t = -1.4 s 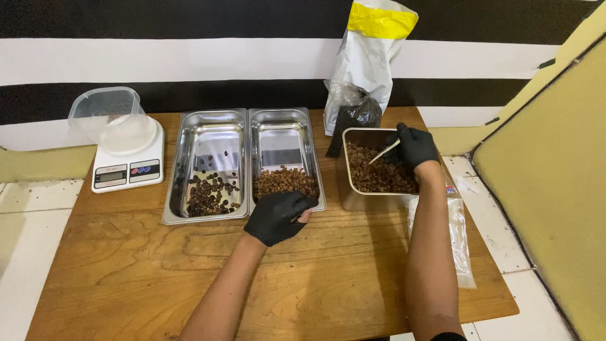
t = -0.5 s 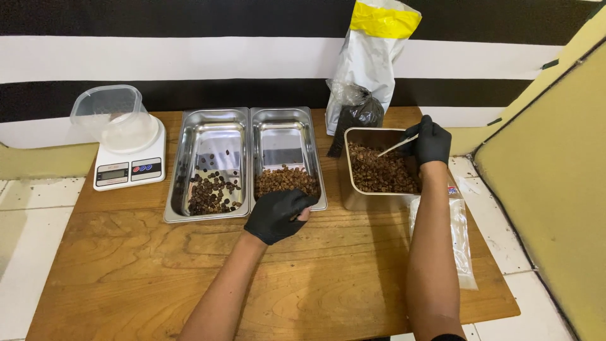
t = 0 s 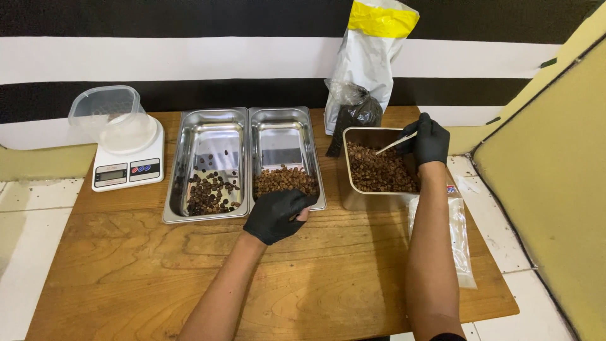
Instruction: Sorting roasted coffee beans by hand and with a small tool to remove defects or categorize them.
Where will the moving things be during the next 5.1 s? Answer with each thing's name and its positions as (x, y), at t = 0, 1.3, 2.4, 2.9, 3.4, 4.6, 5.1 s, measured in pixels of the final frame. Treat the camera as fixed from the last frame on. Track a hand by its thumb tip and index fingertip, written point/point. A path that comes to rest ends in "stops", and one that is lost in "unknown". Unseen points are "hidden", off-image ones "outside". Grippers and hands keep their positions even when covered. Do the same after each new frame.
small metal spoon: (389, 147) (320, 164) stops
left hand: (309, 207)/(307, 208) (296, 186)/(290, 173) (302, 187)/(298, 179) (242, 161)/(234, 157) (293, 187)/(290, 177) (292, 190)/(291, 185) (294, 191)/(293, 186)
right hand: (410, 113)/(401, 124) (338, 126)/(327, 141) (322, 133)/(314, 147) (321, 134)/(317, 147) (320, 134)/(316, 148) (324, 134)/(314, 146) (318, 133)/(315, 143)

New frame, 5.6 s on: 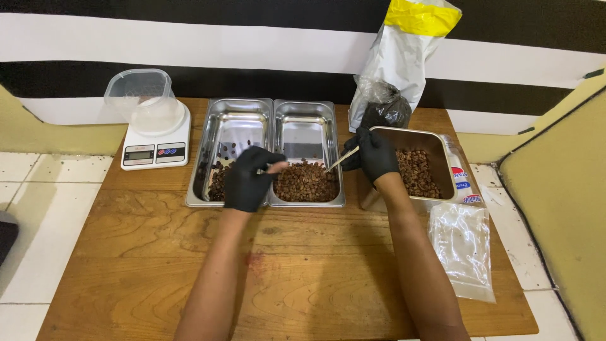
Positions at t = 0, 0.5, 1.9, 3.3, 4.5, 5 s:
small metal spoon: (340, 160) (340, 159) (440, 146) (415, 147) (334, 159) (332, 160)
left hand: (289, 163)/(286, 161) (234, 148)/(240, 142) (303, 182)/(311, 182) (308, 188)/(313, 188) (312, 177)/(302, 160) (316, 176)/(308, 166)
right hand: (347, 131)/(341, 141) (347, 132)/(340, 142) (450, 128)/(452, 134) (433, 121)/(428, 134) (350, 134)/(341, 145) (336, 133)/(337, 143)

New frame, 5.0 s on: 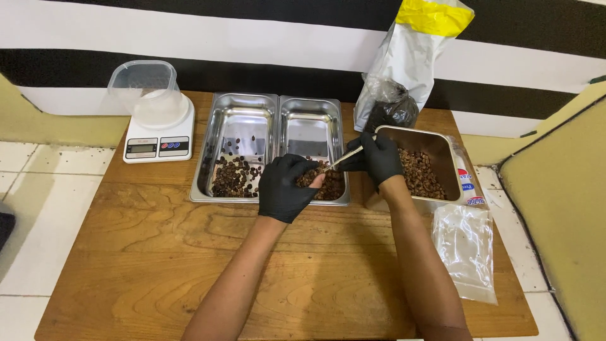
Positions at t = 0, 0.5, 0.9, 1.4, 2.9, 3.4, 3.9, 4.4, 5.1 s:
left hand: (325, 174)/(316, 164) (317, 169)/(313, 163) (280, 155)/(278, 144) (314, 179)/(312, 167) (308, 178)/(308, 176) (308, 180)/(309, 174) (311, 184)/(311, 178) (257, 168)/(259, 161) (313, 180)/(310, 179)

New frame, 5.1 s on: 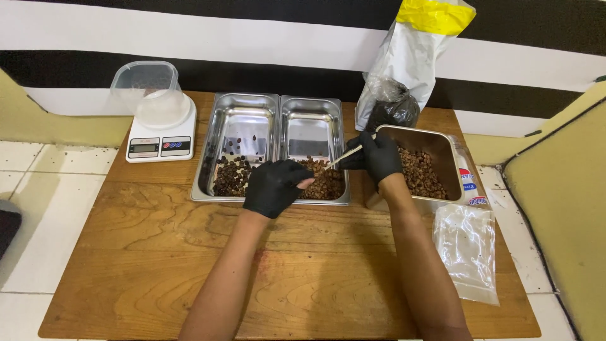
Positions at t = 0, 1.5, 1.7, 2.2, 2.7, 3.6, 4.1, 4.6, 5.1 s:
small metal spoon: (341, 158) (338, 156) (338, 156) (338, 156) (344, 144) (432, 147) (426, 150) (428, 153) (443, 154)
left hand: (313, 179)/(310, 179) (309, 175)/(308, 167) (313, 177)/(314, 166) (308, 175)/(310, 167) (284, 158)/(286, 153) (299, 181)/(301, 178) (298, 188)/(310, 185) (303, 181)/(306, 184) (257, 172)/(258, 167)
right hand: (355, 132)/(352, 138) (354, 134)/(347, 142) (355, 134)/(347, 142) (356, 134)/(346, 142) (373, 127)/(362, 134) (473, 137)/(452, 137) (464, 132)/(445, 138) (464, 137)/(444, 143) (480, 143)/(460, 143)

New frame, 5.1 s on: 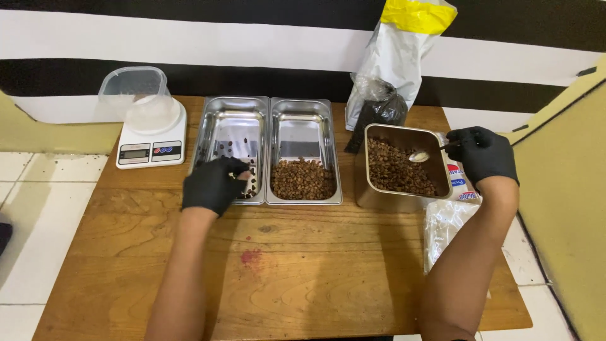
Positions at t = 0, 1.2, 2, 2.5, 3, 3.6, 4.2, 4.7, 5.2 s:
small metal spoon: (431, 152) (412, 156) (415, 148) (382, 147) (323, 158) (303, 161) (296, 165) (300, 166) (301, 161)
left hand: (248, 174)/(250, 169) (277, 186)/(278, 186) (279, 185)/(278, 185) (277, 185)/(277, 185) (282, 183)/(277, 170) (273, 177)/(271, 165) (264, 177)/(265, 170) (264, 173)/(264, 170) (253, 174)/(250, 166)
right hand: (466, 139)/(447, 140) (426, 137)/(418, 145) (446, 129)/(434, 134) (407, 126)/(399, 132) (342, 136)/(333, 145) (324, 140)/(315, 149) (316, 145)/(308, 152) (316, 147)/(311, 155) (324, 142)/(312, 150)

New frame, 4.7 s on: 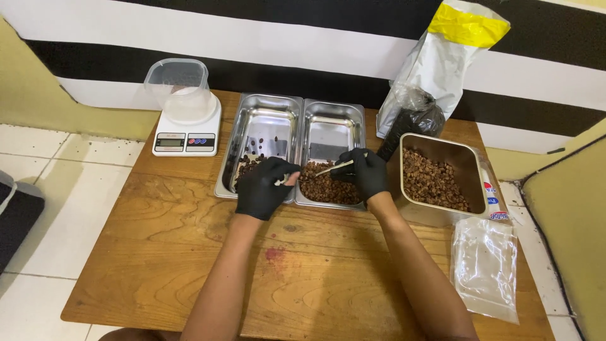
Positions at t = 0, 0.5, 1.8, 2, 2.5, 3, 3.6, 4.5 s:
left hand: (297, 172)/(297, 169) (286, 173)/(284, 164) (314, 178)/(312, 174) (316, 177)/(314, 175) (291, 174)/(286, 163) (308, 181)/(307, 175) (279, 174)/(277, 168) (274, 170)/(270, 164)

